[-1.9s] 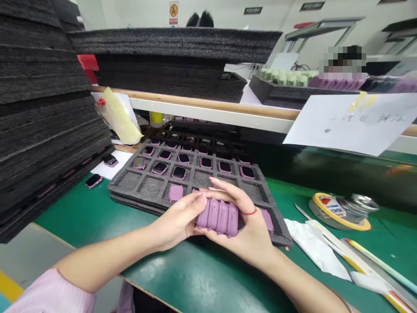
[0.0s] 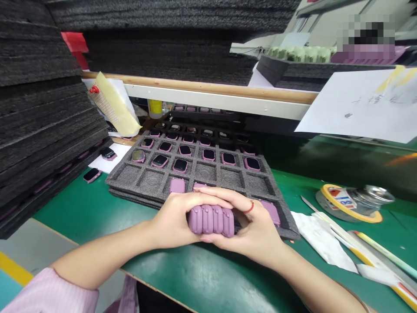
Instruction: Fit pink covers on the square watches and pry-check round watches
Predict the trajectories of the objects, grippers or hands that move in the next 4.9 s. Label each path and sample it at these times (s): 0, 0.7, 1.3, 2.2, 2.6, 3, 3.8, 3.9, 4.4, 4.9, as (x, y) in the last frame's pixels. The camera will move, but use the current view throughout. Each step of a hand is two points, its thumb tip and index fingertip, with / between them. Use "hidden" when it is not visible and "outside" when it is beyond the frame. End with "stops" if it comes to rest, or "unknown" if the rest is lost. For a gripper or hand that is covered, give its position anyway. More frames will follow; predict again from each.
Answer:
pink square smartwatch: (228, 223) (231, 228) (236, 219) (229, 216) (224, 226) (231, 223) (236, 224) (234, 225) (226, 222) (222, 229)
pink square smartwatch: (218, 220) (222, 230) (225, 216) (218, 213) (213, 225) (220, 219) (225, 220) (223, 221) (215, 219) (212, 217)
pink square smartwatch: (207, 219) (211, 229) (215, 213) (208, 211) (203, 210) (209, 216) (214, 214) (212, 213) (205, 216) (202, 214)
pink square smartwatch: (196, 219) (199, 231) (203, 211) (199, 210) (194, 208) (198, 215) (203, 211) (201, 211) (195, 214) (192, 211)
left hand: (225, 238)/(227, 208) (229, 244)/(243, 224) (238, 247)/(232, 207) (234, 235)/(218, 197) unknown
right hand: (198, 236)/(199, 189) (195, 247)/(205, 171) (199, 235)/(225, 166) (196, 225)/(217, 166) (195, 224)/(217, 172) (197, 234)/(223, 171) (201, 229)/(227, 170) (200, 228)/(225, 169) (196, 228)/(220, 174) (196, 227)/(216, 179)

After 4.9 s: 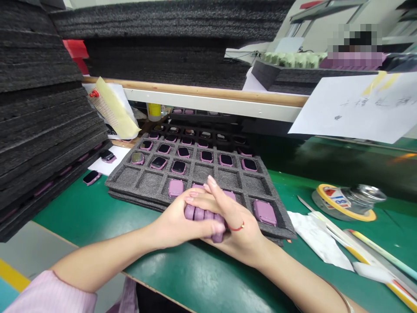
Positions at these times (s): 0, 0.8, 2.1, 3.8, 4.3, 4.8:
pink square smartwatch: (219, 228) (225, 228) (212, 216) (210, 218) stops
pink square smartwatch: (209, 217) (214, 225) (201, 208) (195, 216) (193, 206) (193, 219)
pink square smartwatch: (199, 214) (204, 225) (193, 204) (187, 222) (187, 204) (186, 205)
pink square smartwatch: (190, 211) (193, 226) (186, 204) (180, 206) stops
left hand: (228, 229)/(219, 200) (227, 246)/(223, 210) (218, 210)/(222, 204) (194, 200)/(216, 201) (206, 209)/(214, 204) (197, 196)/(219, 206)
right hand: (194, 226)/(212, 179) (240, 190)/(211, 168) (196, 221)/(198, 175) (244, 236)/(227, 224) (201, 239)/(199, 199) (210, 223)/(205, 196)

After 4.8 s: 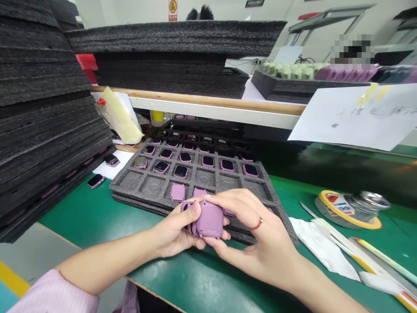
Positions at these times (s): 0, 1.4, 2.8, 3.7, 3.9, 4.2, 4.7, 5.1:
pink square smartwatch: (210, 220) (233, 184) stops
pink square smartwatch: (195, 222) (204, 219) (210, 218) (256, 188) stops
pink square smartwatch: (188, 209) (189, 220) (192, 217) (198, 218) (205, 218) stops
pink square smartwatch: (183, 208) (183, 221) (184, 223) (186, 224) (190, 221) (190, 223) (188, 224) (186, 224)
left hand: (199, 200)/(220, 210) (198, 193)/(219, 211) (201, 194)/(211, 217) (207, 196)/(211, 214) (205, 190)/(219, 215) (200, 189)/(213, 220) (199, 190)/(221, 216) (193, 187)/(221, 214)
right hand: (212, 226)/(207, 200) (213, 230)/(218, 196) (203, 230)/(207, 202) (254, 190)/(250, 179) (235, 204)/(235, 191) (208, 230)/(214, 232) (228, 208)/(230, 203) (198, 238)/(200, 200)

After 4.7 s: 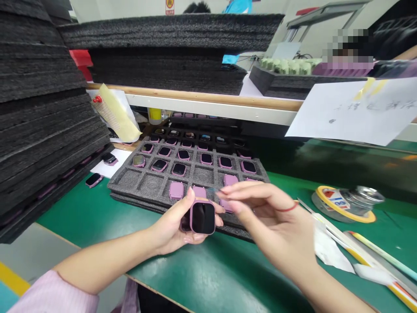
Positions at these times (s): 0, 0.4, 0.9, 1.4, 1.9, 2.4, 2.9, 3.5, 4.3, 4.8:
pink square smartwatch: (203, 217) (201, 216) (201, 217) (202, 222) (202, 218) (206, 172) stops
pink square smartwatch: (186, 222) (184, 221) (186, 224) (189, 225) (186, 221) (201, 224) (201, 212) (204, 215) (206, 216) (206, 220)
left hand: (197, 187)/(219, 213) (191, 185)/(219, 211) (198, 188)/(213, 213) (199, 193)/(211, 220) (199, 186)/(212, 213) (213, 198)/(216, 223) (201, 185)/(215, 210) (202, 186)/(222, 208) (203, 189)/(219, 208) (200, 190)/(210, 212)
right hand: (226, 205)/(228, 200) (196, 235)/(198, 198) (232, 226)/(213, 221) (195, 239)/(195, 206) (200, 229)/(199, 200) (205, 172)/(203, 163) (199, 230)/(203, 222) (254, 184)/(256, 191) (229, 236)/(206, 230) (197, 232)/(201, 202)

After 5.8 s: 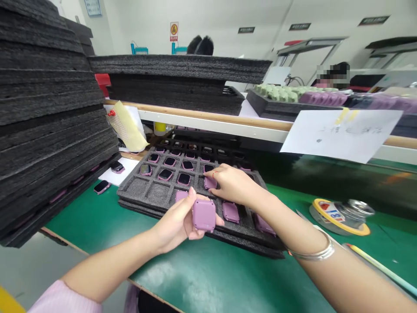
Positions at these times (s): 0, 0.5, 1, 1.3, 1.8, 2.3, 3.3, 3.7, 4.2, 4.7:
pink square smartwatch: (204, 215) (165, 194) (165, 192) (159, 187) (159, 192) stops
stack of pink smartwatches: hidden hidden hidden hidden hidden hidden (206, 209) (213, 218) stops
left hand: (201, 186)/(208, 205) (163, 180)/(165, 183) (172, 192)/(167, 185) (163, 187)/(160, 183) (150, 171)/(148, 170) (154, 167)/(148, 168) (197, 178)/(225, 201) (206, 198)/(219, 211) (228, 250)/(227, 219) (228, 247)/(224, 217)
right hand: (213, 186)/(206, 179) (197, 177)/(194, 173) (180, 183)/(184, 178) (167, 176)/(169, 169) (178, 166)/(181, 160) (242, 177)/(244, 172) (205, 213)/(203, 183) (197, 225)/(211, 176) (195, 233)/(212, 178) (194, 233)/(210, 178)

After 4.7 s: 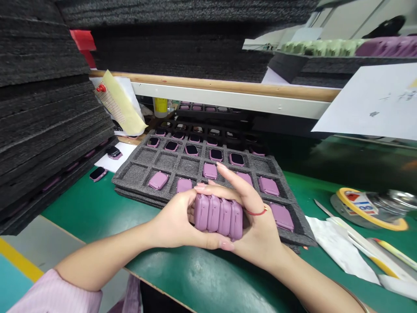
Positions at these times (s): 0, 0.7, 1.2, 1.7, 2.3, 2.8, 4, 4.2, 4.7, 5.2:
stack of pink smartwatches: (218, 216) (215, 217) (210, 221) (214, 225) (219, 216) (219, 216) (206, 216) (204, 214) (208, 217) (208, 215)
left hand: (238, 251)/(232, 212) (235, 252)/(237, 210) (235, 250)/(230, 208) (235, 250)/(235, 215) (240, 254)/(239, 224) (235, 246)/(236, 214) (232, 235)/(226, 201) (234, 226)/(223, 221) (235, 248)/(220, 193) (233, 237)/(222, 202)
right hand: (196, 232)/(219, 166) (196, 229)/(216, 169) (225, 236)/(216, 162) (197, 243)/(197, 173) (197, 233)/(224, 161) (199, 232)/(224, 161) (193, 226)/(216, 172) (194, 222)/(214, 170) (196, 235)/(198, 180) (193, 226)/(208, 171)

